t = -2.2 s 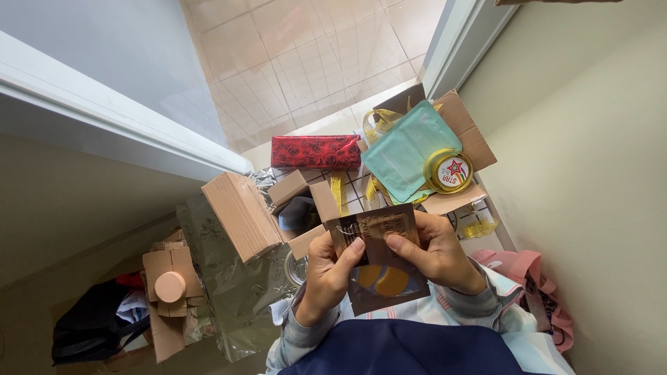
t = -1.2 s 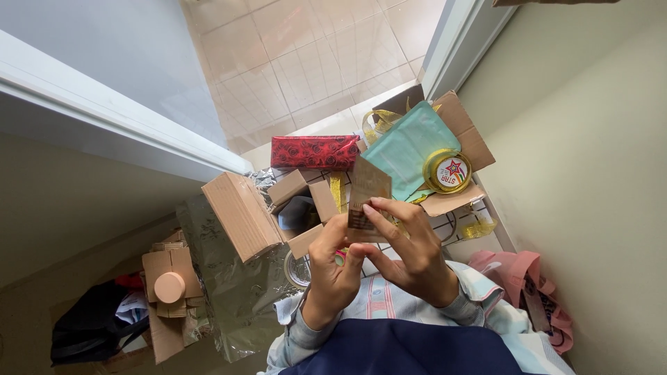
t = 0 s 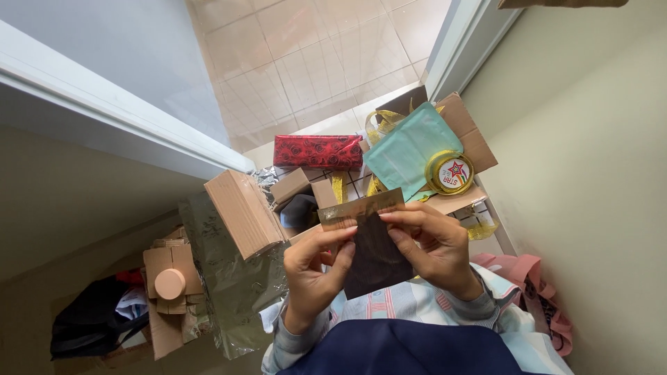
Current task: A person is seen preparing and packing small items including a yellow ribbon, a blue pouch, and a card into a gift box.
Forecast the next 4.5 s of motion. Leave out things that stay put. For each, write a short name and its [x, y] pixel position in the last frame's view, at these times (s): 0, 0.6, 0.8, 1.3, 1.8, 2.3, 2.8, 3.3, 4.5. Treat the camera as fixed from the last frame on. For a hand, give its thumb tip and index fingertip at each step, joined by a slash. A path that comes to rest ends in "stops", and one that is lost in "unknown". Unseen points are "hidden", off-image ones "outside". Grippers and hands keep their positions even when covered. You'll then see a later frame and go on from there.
dark brown glossy card: [370, 245] [254, 197] [252, 191] [276, 187] [275, 191] [279, 194] [275, 197] [276, 200] [283, 210]
left hand: [353, 248]/[353, 230] [260, 221]/[188, 195] [250, 212]/[222, 193] [266, 203]/[261, 198] [270, 207]/[267, 208] [273, 209]/[272, 212] [275, 210]/[272, 221] [273, 210]/[275, 220] [272, 220]/[272, 207]
right hand: [391, 236]/[384, 219] [288, 196]/[262, 184] [281, 186]/[272, 144] [295, 193]/[298, 188] [294, 190]/[296, 193] [292, 192]/[299, 201] [295, 195]/[301, 204] [297, 195]/[294, 199] [297, 198]/[276, 194]

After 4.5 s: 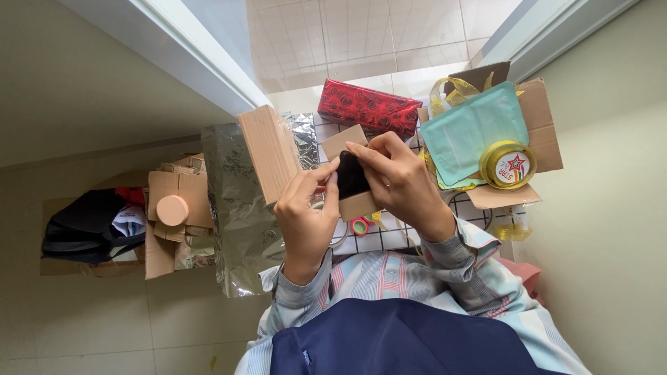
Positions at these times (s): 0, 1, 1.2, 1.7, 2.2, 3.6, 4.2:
left hand: [334, 173]/[340, 160] [336, 175]/[340, 169] [335, 177]/[340, 172] [337, 182]/[341, 179] [336, 181]/[337, 182] [345, 176]/[341, 171] [367, 184]/[362, 166]
right hand: [366, 158]/[347, 146] [358, 163]/[353, 162] [359, 163]/[353, 161] [364, 163]/[353, 164] [363, 165]/[352, 167] [363, 165]/[357, 164] [371, 181]/[364, 170]

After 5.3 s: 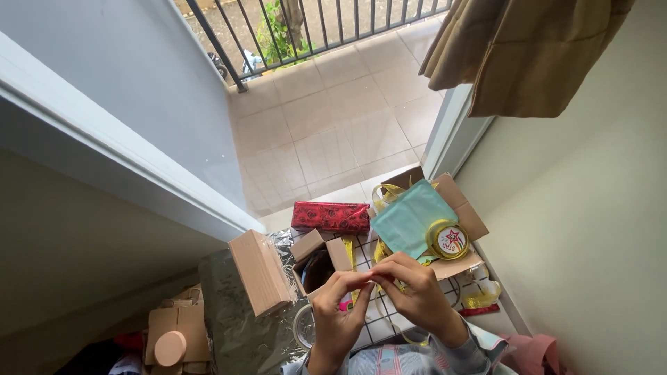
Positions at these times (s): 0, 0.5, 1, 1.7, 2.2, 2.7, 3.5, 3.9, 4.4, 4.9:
yellow ribbon: [386, 194] [386, 194] [386, 194] [386, 194] [395, 196] [397, 187] [379, 246] [374, 254] [384, 264] [376, 260]
left hand: [372, 287]/[370, 276] [395, 277]/[392, 267] [416, 254]/[411, 242] [392, 207]/[381, 184] [390, 197]/[386, 185] [396, 191]/[395, 183] [355, 251]/[369, 225] [351, 248]/[361, 248] [371, 257]/[372, 234] [365, 253]/[364, 254]
right hand: [375, 280]/[370, 274] [392, 270]/[392, 266] [420, 250]/[417, 244] [400, 191]/[399, 182] [404, 186]/[399, 185] [405, 183]/[398, 181] [387, 245]/[384, 249] [384, 250]/[379, 254] [392, 250]/[386, 259] [383, 257]/[384, 261]

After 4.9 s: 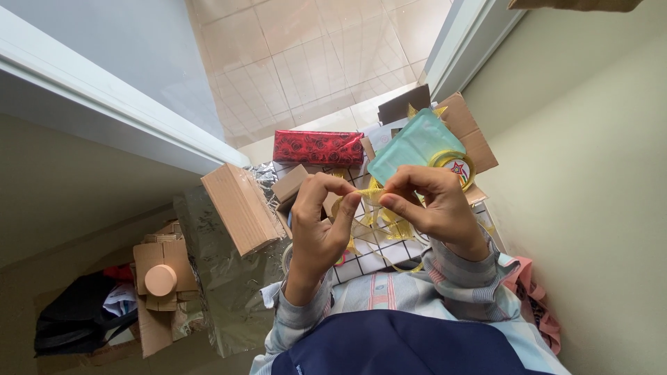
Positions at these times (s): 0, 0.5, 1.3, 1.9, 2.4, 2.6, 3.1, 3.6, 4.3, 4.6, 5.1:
yellow ribbon: [372, 200] [371, 203] [368, 213] [390, 203] [374, 181] [375, 183] [368, 217] [371, 205] [373, 192] [373, 192] [385, 202]
left hand: [360, 192]/[358, 193] [369, 207]/[366, 199] [356, 198]/[358, 200] [401, 232]/[374, 230] [398, 226]/[394, 220] [398, 227]/[393, 221] [364, 198]/[358, 201] [372, 208]/[360, 187] [374, 204]/[368, 197] [373, 200]/[365, 196] [390, 226]/[373, 186]
right hand: [380, 196]/[381, 201] [377, 203]/[380, 208] [383, 209]/[382, 220] [416, 188]/[414, 180] [402, 188]/[400, 177] [401, 186]/[401, 176] [375, 233]/[368, 214] [383, 220]/[385, 220] [379, 217]/[384, 217] [374, 219]/[378, 223] [386, 216]/[392, 223]

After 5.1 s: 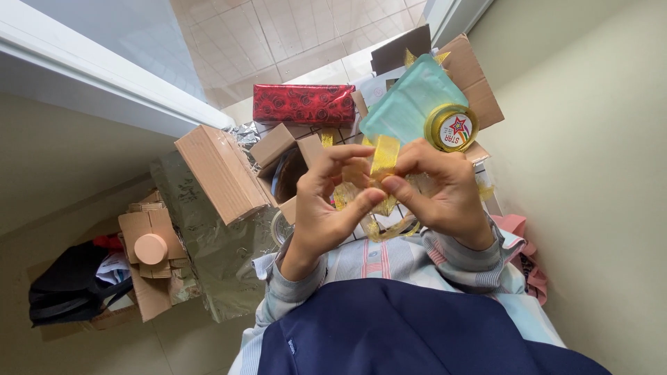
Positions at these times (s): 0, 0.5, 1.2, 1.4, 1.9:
yellow ribbon: [382, 167] [395, 160] [380, 164] [367, 164] [382, 165]
left hand: [387, 193]/[369, 148] [392, 202]/[382, 188] [381, 186]/[376, 176] [367, 176]/[359, 169] [385, 196]/[374, 184]
right hand: [383, 183]/[389, 190] [394, 165]/[399, 174] [378, 180]/[380, 180] [372, 193]/[375, 188] [388, 185]/[391, 174]

